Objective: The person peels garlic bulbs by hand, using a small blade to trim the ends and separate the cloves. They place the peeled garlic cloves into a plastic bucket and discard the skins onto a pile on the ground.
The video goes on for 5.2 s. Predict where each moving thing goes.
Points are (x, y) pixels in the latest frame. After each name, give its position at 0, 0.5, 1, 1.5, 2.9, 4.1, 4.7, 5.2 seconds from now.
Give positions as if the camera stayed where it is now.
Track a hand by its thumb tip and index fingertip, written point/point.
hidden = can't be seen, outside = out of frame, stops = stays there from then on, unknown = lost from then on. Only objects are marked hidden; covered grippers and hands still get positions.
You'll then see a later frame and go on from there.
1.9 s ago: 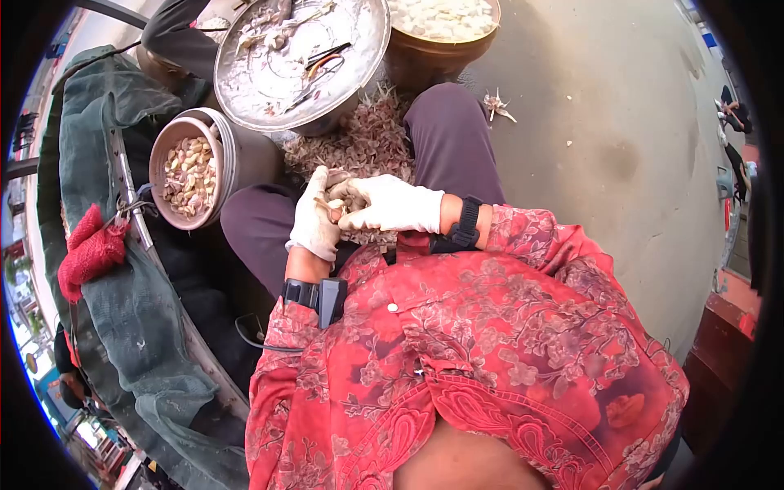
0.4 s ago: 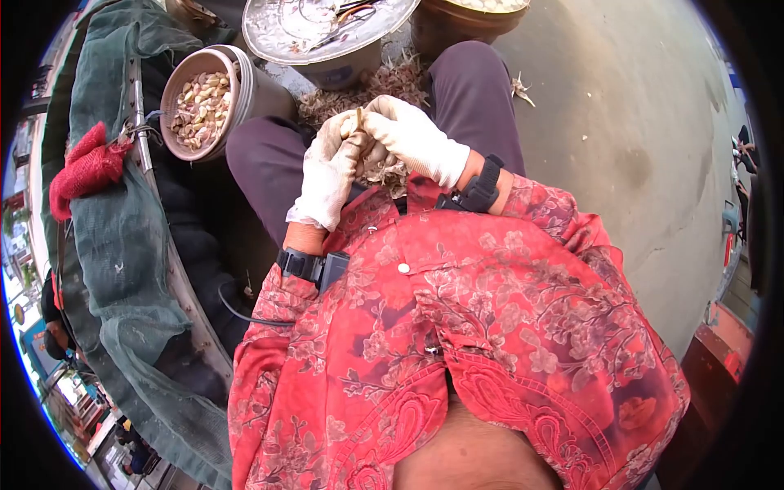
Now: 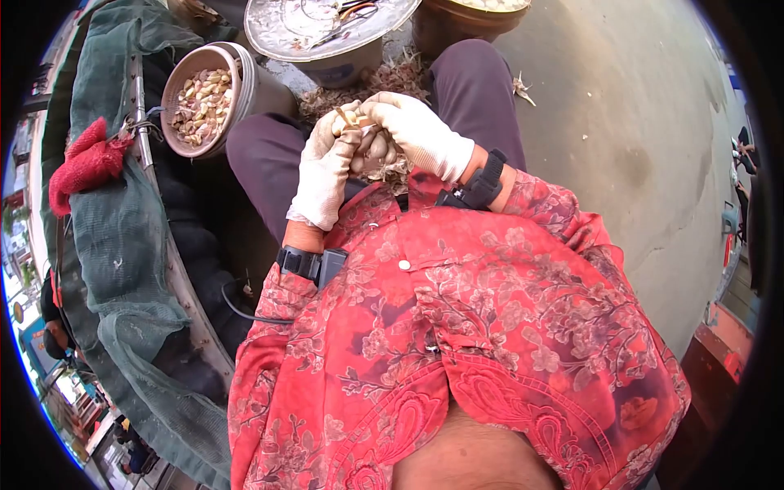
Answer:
left hand: (356, 124)/(356, 106) (362, 137)/(357, 109) (343, 118)/(344, 104) (361, 139)/(355, 114) (366, 132)/(363, 106) (335, 104)/(345, 110) (347, 110)/(352, 103) (322, 105)/(340, 98)
right hand: (370, 108)/(359, 122) (361, 119)/(359, 137) (365, 107)/(356, 121) (358, 117)/(359, 131) (364, 122)/(360, 134) (352, 111)/(354, 118) (359, 105)/(357, 118) (359, 100)/(354, 110)

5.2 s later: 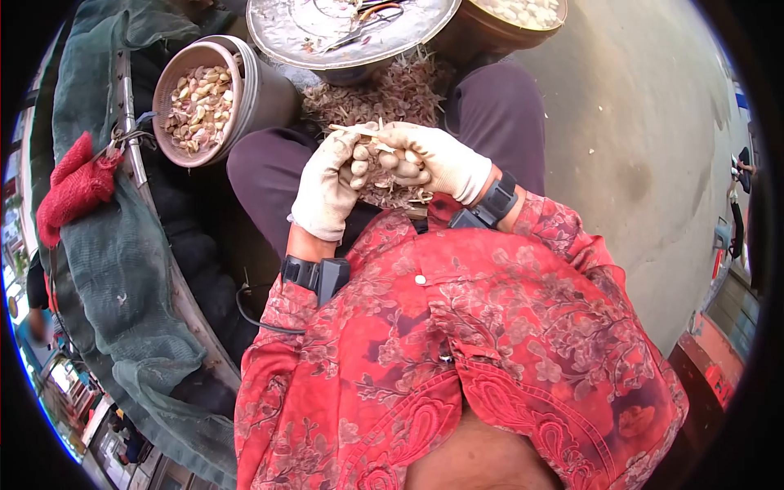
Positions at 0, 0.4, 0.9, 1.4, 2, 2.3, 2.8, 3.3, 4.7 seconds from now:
garlic cloves: (372, 142) (394, 146) (389, 126) (365, 142) (371, 144) (372, 142) (365, 141) (353, 145) (350, 172)
small dark metal peeling blade: (381, 4) (381, 4) (381, 4) (381, 4) (381, 4) (381, 4) outside (392, 101) (385, 177)
left hand: (345, 133)/(363, 124) (174, 111)/(206, 86) (333, 117)/(373, 121) (350, 116)/(384, 116) (365, 116)/(383, 112) (362, 119)/(385, 109) (358, 113)/(377, 106) (342, 120)/(370, 112) (343, 145)/(361, 128)
right hand: (388, 134)/(382, 145) (391, 131)/(386, 146) (389, 87)/(371, 111) (389, 62)/(370, 83) (383, 38)/(388, 27) (417, 1)/outside (419, 7)/(419, 4) (407, 103)/(411, 124) (393, 178)/(396, 193)

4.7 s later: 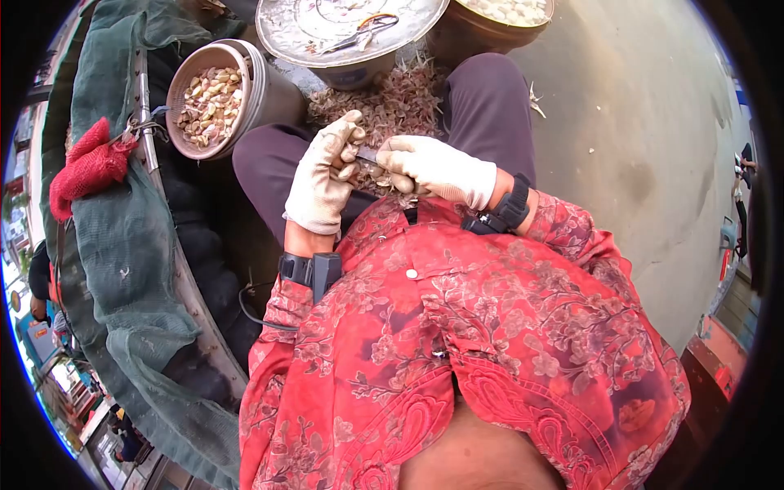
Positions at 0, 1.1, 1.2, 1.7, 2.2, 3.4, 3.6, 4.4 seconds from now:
garlic cloves: (342, 157) (358, 146) (358, 147) (354, 163) (356, 162) (379, 160) (376, 168) (357, 175)
small dark metal peeling blade: (370, 156) (376, 139) (376, 140) (375, 158) (378, 154) (446, 80) (416, 118) hidden
left hand: (335, 131)/(353, 117) (344, 125)/(367, 123) (343, 125)/(367, 124) (343, 130)/(366, 140) (346, 133)/(357, 145) (375, 143)/(391, 129) (371, 144)/(384, 131) (350, 153)/(367, 131)
right hand: (379, 159)/(384, 175) (384, 140)/(387, 157) (384, 143)/(385, 159) (386, 161)/(390, 172) (381, 166)/(387, 169) (431, 89)/(426, 98) (410, 137)/(406, 143) (398, 159)/(407, 179)

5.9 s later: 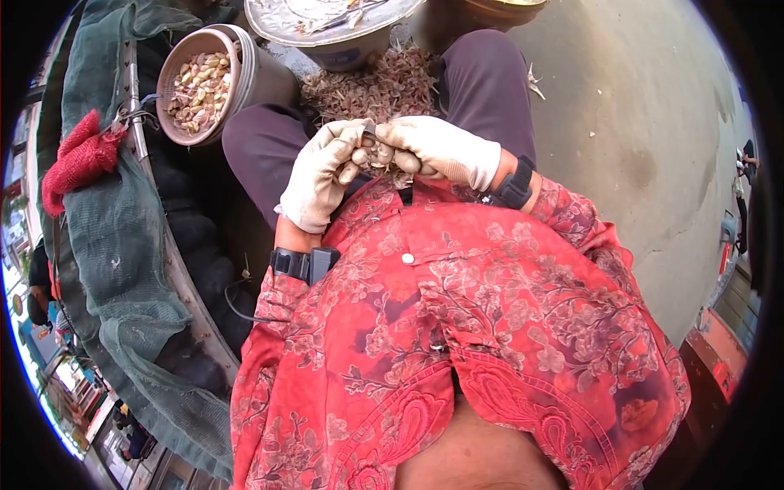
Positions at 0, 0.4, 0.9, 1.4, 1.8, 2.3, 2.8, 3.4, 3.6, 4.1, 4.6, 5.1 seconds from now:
garlic cloves: (360, 142) (356, 143) (352, 147) (356, 146) (360, 146) (357, 145) (354, 148) (354, 161) (351, 164) (358, 155) (345, 160) (364, 152)
small dark metal peeling blade: (371, 130) (372, 136) (369, 144) (368, 145) (369, 140) (368, 135) (369, 143) (366, 149) (365, 151) (364, 143) (379, 109) (388, 109)
left hand: (349, 134)/(362, 125) (350, 141)/(358, 129) (343, 146)/(344, 143) (334, 138)/(359, 127) (348, 135)/(369, 130) (344, 134)/(361, 129) (340, 130)/(363, 136) (349, 141)/(358, 150) (345, 145)/(356, 154) (343, 136)/(364, 139) (344, 129)/(365, 132) (358, 126)/(377, 133)
right hand: (382, 130)/(389, 159) (381, 138)/(393, 168) (379, 146)/(388, 172) (378, 148)/(383, 165) (375, 146)/(378, 160) (377, 141)/(385, 157) (379, 150)/(381, 163) (374, 150)/(388, 168) (378, 153)/(388, 175) (371, 144)/(383, 166) (377, 122)/(375, 127) (380, 125)/(385, 127)

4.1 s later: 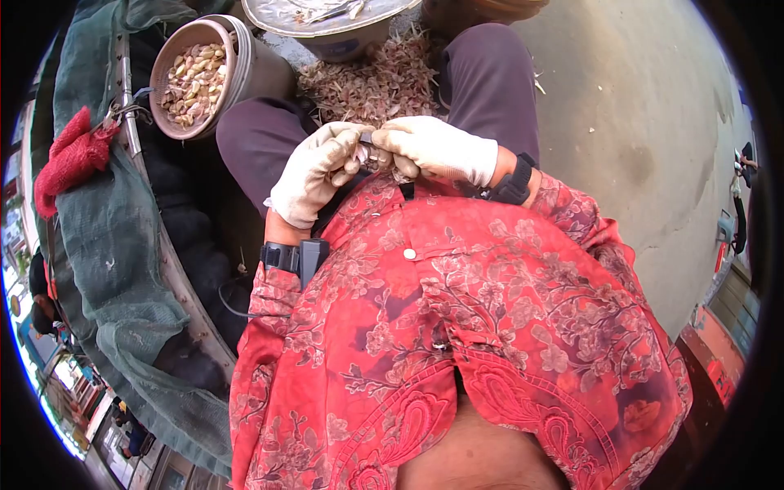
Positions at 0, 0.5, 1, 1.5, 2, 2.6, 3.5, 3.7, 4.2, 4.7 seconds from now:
garlic cloves: (360, 149) (346, 155) (366, 146) (361, 121) (361, 128) stops
small dark metal peeling blade: (368, 137) (382, 103) (391, 102) outside (391, 94) (377, 137) stops
left hand: (345, 130)/(367, 133) (346, 122)/(367, 126) (360, 120)/(379, 126) (345, 96)/(380, 96) (348, 103)/(375, 105) (351, 111)/(365, 121) (348, 113)/(372, 120) (346, 116)/(371, 123) (344, 111)/(369, 113) (354, 117)/(373, 122)
right hand: (375, 138)/(386, 161) (380, 116)/(378, 121) (383, 119)/(387, 121) (461, 2)/(446, 8) (389, 111)/(396, 103) (385, 139)/(397, 156) (383, 140)/(385, 154) (382, 142)/(385, 155) (392, 134)/(392, 150) (385, 139)/(399, 153)

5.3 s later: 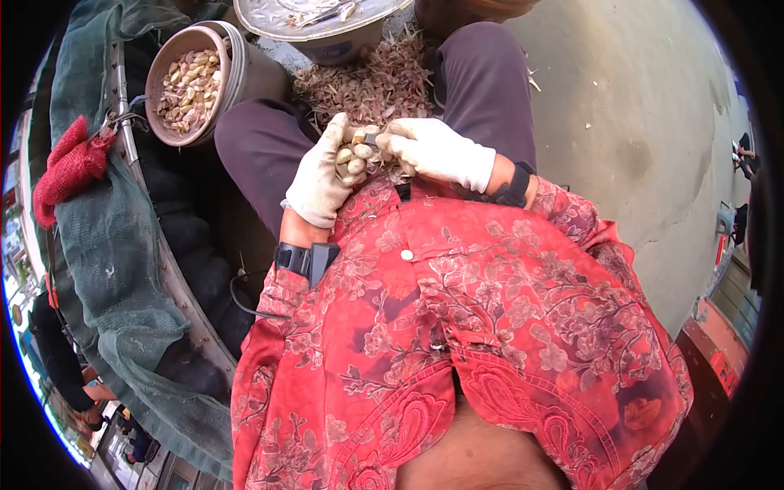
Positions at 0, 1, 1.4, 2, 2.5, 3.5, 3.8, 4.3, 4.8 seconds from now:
garlic cloves: (350, 152) (357, 143) (354, 150) (353, 159) (346, 157) (348, 150) (350, 145) (349, 136) (354, 147)
small dark metal peeling blade: (371, 140) (370, 145) (367, 144) (364, 156) (360, 157) (362, 150) (363, 146) (357, 164) (368, 147)
left hand: (345, 120)/(367, 130) (336, 129)/(356, 123) (337, 136)/(354, 133) (345, 148)/(353, 150) (336, 146)/(358, 149) (333, 139)/(355, 135) (337, 136)/(357, 129) (333, 126)/(355, 119) (343, 134)/(364, 138)
right hand: (381, 143)/(389, 155) (380, 150)/(399, 160) (377, 145)/(390, 158) (375, 153)/(385, 172) (377, 154)/(373, 176) (379, 151)/(375, 167) (374, 146)/(367, 152) (375, 166)/(368, 171) (378, 146)/(381, 164)

